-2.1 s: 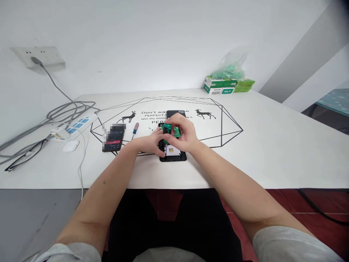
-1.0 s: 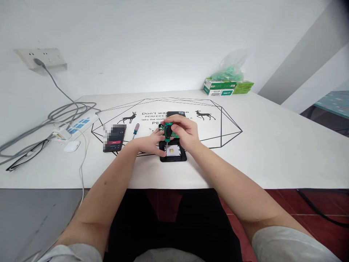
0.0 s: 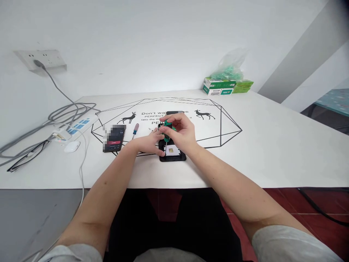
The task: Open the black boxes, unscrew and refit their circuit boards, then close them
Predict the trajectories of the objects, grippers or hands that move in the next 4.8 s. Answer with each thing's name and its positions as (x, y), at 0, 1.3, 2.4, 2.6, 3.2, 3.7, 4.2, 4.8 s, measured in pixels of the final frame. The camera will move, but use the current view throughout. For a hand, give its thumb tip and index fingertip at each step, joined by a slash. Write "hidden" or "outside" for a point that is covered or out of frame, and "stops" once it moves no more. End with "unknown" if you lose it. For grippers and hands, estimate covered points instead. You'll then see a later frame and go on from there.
right hand: (160, 128)/(167, 124) (164, 125)/(163, 122) (165, 124)/(164, 123) (159, 128)/(165, 123) (161, 127)/(167, 122) (161, 130)/(167, 127) (163, 136)/(157, 127) (166, 127)/(159, 125)

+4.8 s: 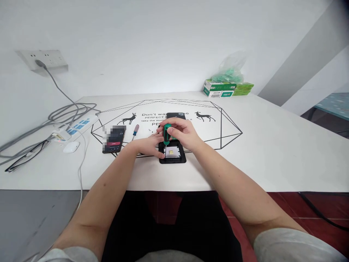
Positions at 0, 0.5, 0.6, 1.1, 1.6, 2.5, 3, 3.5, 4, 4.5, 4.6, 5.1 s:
green and black screwdriver: (166, 136) (176, 117) (175, 118) (171, 124) (175, 120) (177, 119) (177, 118) (178, 117) stops
left hand: (165, 158)/(172, 141) (151, 128)/(154, 124) (146, 126)/(150, 123) (150, 127)/(151, 125) (154, 127)/(156, 126) (157, 127)/(156, 125) (156, 128)/(157, 125) (157, 129)/(157, 124) (157, 130)/(159, 126) (159, 131)/(160, 127) stops
right hand: (166, 129)/(160, 126) (170, 116)/(174, 108) (170, 117)/(174, 111) (166, 125)/(168, 122) (177, 112)/(180, 115) (178, 111)/(181, 114) (179, 111)/(182, 113) (179, 111)/(182, 112) (180, 111)/(183, 111) (181, 110)/(185, 111) (181, 111)/(185, 111) (178, 112)/(182, 111)

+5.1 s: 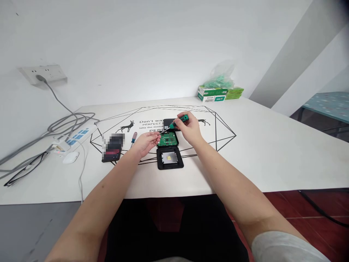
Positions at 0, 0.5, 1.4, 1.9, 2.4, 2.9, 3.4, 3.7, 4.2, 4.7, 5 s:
green and black screwdriver: (175, 124) (174, 124) (175, 124) (175, 124) (174, 125) (178, 122) (173, 132) (175, 133) (173, 131) (177, 133) (176, 132)
left hand: (158, 137)/(159, 134) (153, 138)/(159, 131) (153, 137)/(159, 132) (153, 136)/(158, 131) (155, 136)/(159, 132) (169, 146)/(168, 142) (174, 155)/(176, 154) (173, 156)/(176, 155) (171, 152)/(173, 153) (157, 132)/(155, 142) (156, 135)/(157, 140)
right hand: (174, 119)/(177, 118) (173, 120)/(177, 119) (174, 120)/(176, 119) (174, 119)/(176, 118) (174, 119)/(177, 118) (173, 119)/(178, 110) (171, 130)/(166, 125) (172, 131)/(173, 126) (168, 129)/(171, 127) (168, 130)/(175, 126) (175, 127)/(177, 126)

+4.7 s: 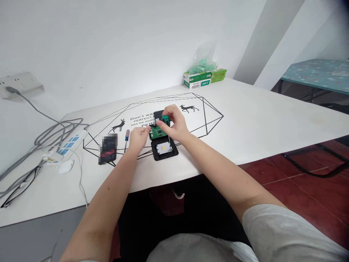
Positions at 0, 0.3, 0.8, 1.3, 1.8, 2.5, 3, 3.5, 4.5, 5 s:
green and black screwdriver: (166, 124) (165, 125) (175, 121) (170, 126) (173, 136) (163, 140) (161, 133) (142, 136) (145, 118) (147, 117)
left hand: (149, 126)/(149, 136) (149, 130)/(151, 134) (155, 138)/(150, 130) (147, 137)/(149, 136) (152, 141)/(147, 133) (152, 143)/(147, 133) (153, 143)/(148, 134) (151, 143)/(148, 134) (170, 155)/(164, 151) (173, 154)/(166, 150)
right hand: (157, 122)/(164, 117) (164, 118)/(165, 117) (159, 118)/(165, 115) (159, 119)/(162, 116) (161, 117)/(166, 113) (163, 116)/(160, 114) (160, 119)/(165, 116) (161, 121)/(163, 118) (165, 119)/(165, 121) (165, 110)/(170, 109)

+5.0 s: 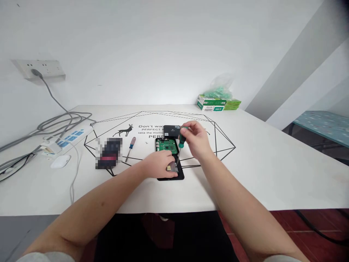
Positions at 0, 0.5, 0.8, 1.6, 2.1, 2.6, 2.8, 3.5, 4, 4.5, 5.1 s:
green and black screwdriver: (182, 141) (194, 142) stops
black box cover with metal plate and label: (171, 168) (175, 157) (163, 142) (169, 144) (169, 150) stops
left hand: (176, 175)/(170, 168) (176, 160)/(173, 154) (163, 135)/(160, 137) (163, 155)/(163, 146) (166, 163)/(163, 136) (168, 163)/(166, 141) (169, 163)/(166, 142) (170, 166)/(171, 139) stops
right hand: (181, 127)/(186, 127) (189, 137)/(191, 137) (176, 131)/(178, 129) (169, 159)/(164, 136) (169, 162)/(163, 143) (168, 163)/(163, 147) (169, 163)/(164, 148) (171, 164)/(163, 144) (172, 164)/(162, 142) (169, 164)/(164, 147) (171, 164)/(163, 145)

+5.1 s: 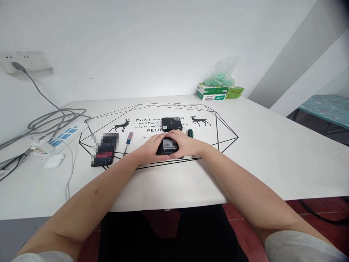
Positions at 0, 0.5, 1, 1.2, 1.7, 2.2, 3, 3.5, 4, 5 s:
left hand: (170, 158)/(167, 133) (169, 159)/(167, 135) (168, 152)/(164, 136) (168, 152)/(165, 136) (155, 139)/(157, 136) (134, 136)/(141, 130) (144, 135)/(145, 139) (141, 137)/(144, 140) (143, 135)/(145, 138) (155, 137)/(157, 140)

